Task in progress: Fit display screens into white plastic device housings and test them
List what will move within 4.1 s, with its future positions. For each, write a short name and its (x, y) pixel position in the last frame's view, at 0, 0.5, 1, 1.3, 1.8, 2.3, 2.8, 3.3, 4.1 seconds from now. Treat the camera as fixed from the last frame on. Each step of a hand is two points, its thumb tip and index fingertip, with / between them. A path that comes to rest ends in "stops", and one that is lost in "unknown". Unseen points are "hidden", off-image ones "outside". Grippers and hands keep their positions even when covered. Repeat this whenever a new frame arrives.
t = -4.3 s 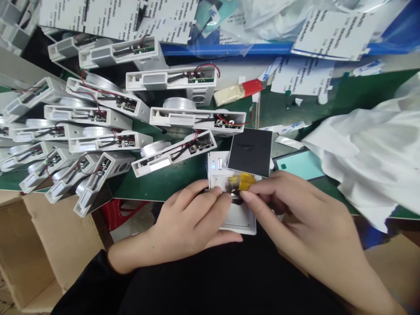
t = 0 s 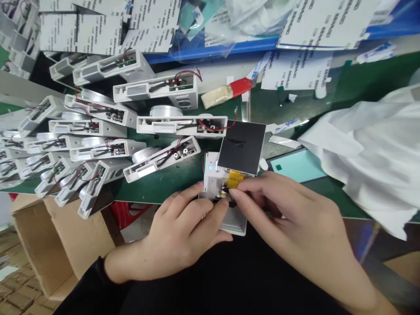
left hand: (236, 232)/(224, 201) (234, 231)/(226, 203) (238, 227)/(226, 200) (243, 230)/(228, 199) (239, 230)/(228, 203) (238, 229)/(228, 201) (240, 228)/(229, 201) (245, 227)/(226, 195) (241, 227)/(227, 195)
right hand: (238, 189)/(241, 197) (237, 188)/(238, 197) (237, 187)/(238, 195) (239, 188)/(242, 196) (240, 186)/(241, 194) (244, 185)/(243, 190) (241, 186)/(241, 190) (242, 187)/(243, 195) (243, 186)/(245, 188)

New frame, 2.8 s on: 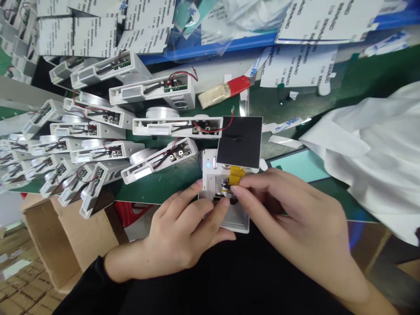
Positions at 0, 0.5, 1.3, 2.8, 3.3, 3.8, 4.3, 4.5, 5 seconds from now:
black display screen with yellow ribbon cable: (240, 143) (242, 146) (238, 144) (240, 143) (239, 145) (236, 142) (237, 153) (236, 156) (237, 152)
left hand: (236, 231)/(225, 203) (240, 230)/(223, 197) (237, 229)/(223, 196) (243, 230)/(220, 197) (242, 230)/(222, 198) (233, 234)/(215, 204) (232, 234)/(218, 201) stops
right hand: (237, 187)/(237, 192) (238, 189)/(239, 197) (238, 188)/(242, 190) (243, 199)/(239, 205) (248, 196)/(230, 189) (231, 182)/(233, 190) (235, 190)/(233, 196) stops

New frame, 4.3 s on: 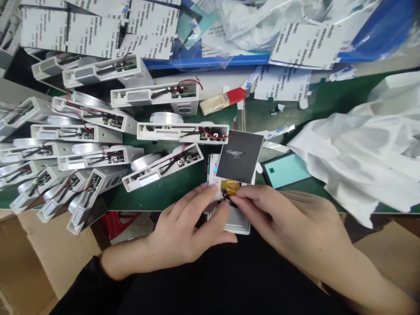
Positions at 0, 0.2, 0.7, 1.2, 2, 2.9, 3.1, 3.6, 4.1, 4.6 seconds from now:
left hand: (239, 235)/(223, 205) (239, 235)/(225, 205) (240, 235)/(226, 203) (248, 238)/(224, 198) (254, 244)/(223, 202) (248, 235)/(225, 201) (242, 223)/(223, 198) (237, 230)/(221, 200) (232, 225)/(219, 197) (234, 220)/(221, 196)
right hand: (241, 192)/(238, 198) (242, 194)/(239, 199) (241, 192)/(240, 198) (243, 193)/(240, 194) (245, 197)/(238, 198) (239, 220)/(237, 205) (246, 210)/(240, 205) (247, 196)/(239, 199) (248, 196)/(240, 197) (246, 204)/(239, 201)

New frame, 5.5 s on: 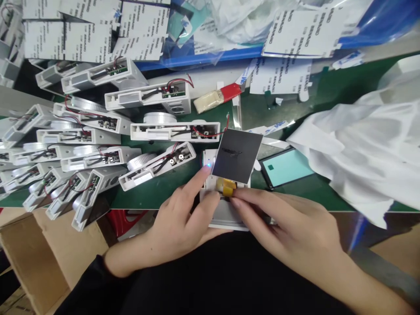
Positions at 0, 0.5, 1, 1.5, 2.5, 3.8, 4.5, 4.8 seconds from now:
white plastic device housing: (226, 192) (226, 193) (225, 195) (227, 195) (230, 206) (223, 194) stops
black display screen with yellow ribbon cable: (238, 157) (237, 151) (237, 154) (239, 157) (235, 170) (260, 188) (253, 190) (250, 190)
left hand: (233, 221)/(214, 194) (238, 224)/(216, 188) (234, 223)/(217, 189) (233, 217)/(217, 194) (234, 234)/(222, 205) (214, 219)/(205, 178) (211, 216)/(207, 177) (210, 216)/(207, 180)
right hand: (241, 197)/(235, 196) (240, 192)/(236, 194) (244, 199)/(234, 197) (244, 201)/(237, 201) (246, 210)/(236, 215) (230, 192)/(224, 190) (228, 184)/(219, 173) (225, 181)/(220, 178)

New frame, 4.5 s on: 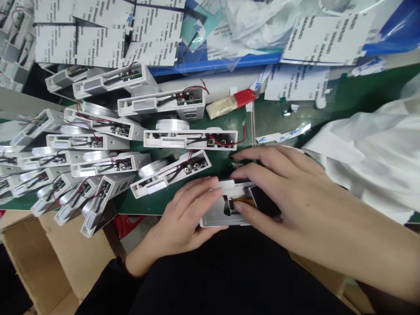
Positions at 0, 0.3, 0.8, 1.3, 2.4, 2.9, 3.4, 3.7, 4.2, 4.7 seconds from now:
white plastic device housing: (238, 203) (235, 202) (235, 203) (235, 203) (235, 203) (241, 208) (241, 208) (235, 201) (233, 194) (243, 207)
black display screen with yellow ribbon cable: (270, 199) (267, 199) (268, 200) (273, 201) (272, 198) (296, 198) stops
left hand: (225, 225)/(224, 186) (224, 225)/(223, 189) (224, 224)/(223, 185) (227, 227)/(222, 183) (230, 229)/(222, 185) (228, 228)/(220, 189) (215, 212)/(218, 189) (211, 206)/(214, 183) (205, 200)/(209, 178) (217, 254)/(215, 218)
right hand: (244, 193)/(232, 181) (240, 190)/(234, 186) (242, 195)/(232, 179) (252, 211)/(238, 208) (249, 221)/(226, 202) (320, 184)/(310, 149) unknown

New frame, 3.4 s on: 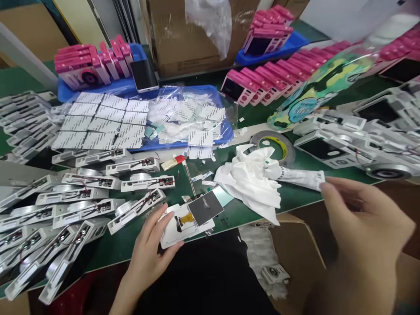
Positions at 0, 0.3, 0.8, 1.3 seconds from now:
black tape roll with yellow core: (272, 149) (272, 149) (278, 140) (332, 226)
left hand: (175, 236)/(173, 214) (173, 232)/(172, 211) (170, 231)/(170, 211) (176, 265)/(170, 232)
right hand: (315, 187)/(315, 180) (297, 160)/(282, 157) (295, 155)/(288, 154) (384, 180)/(330, 194)

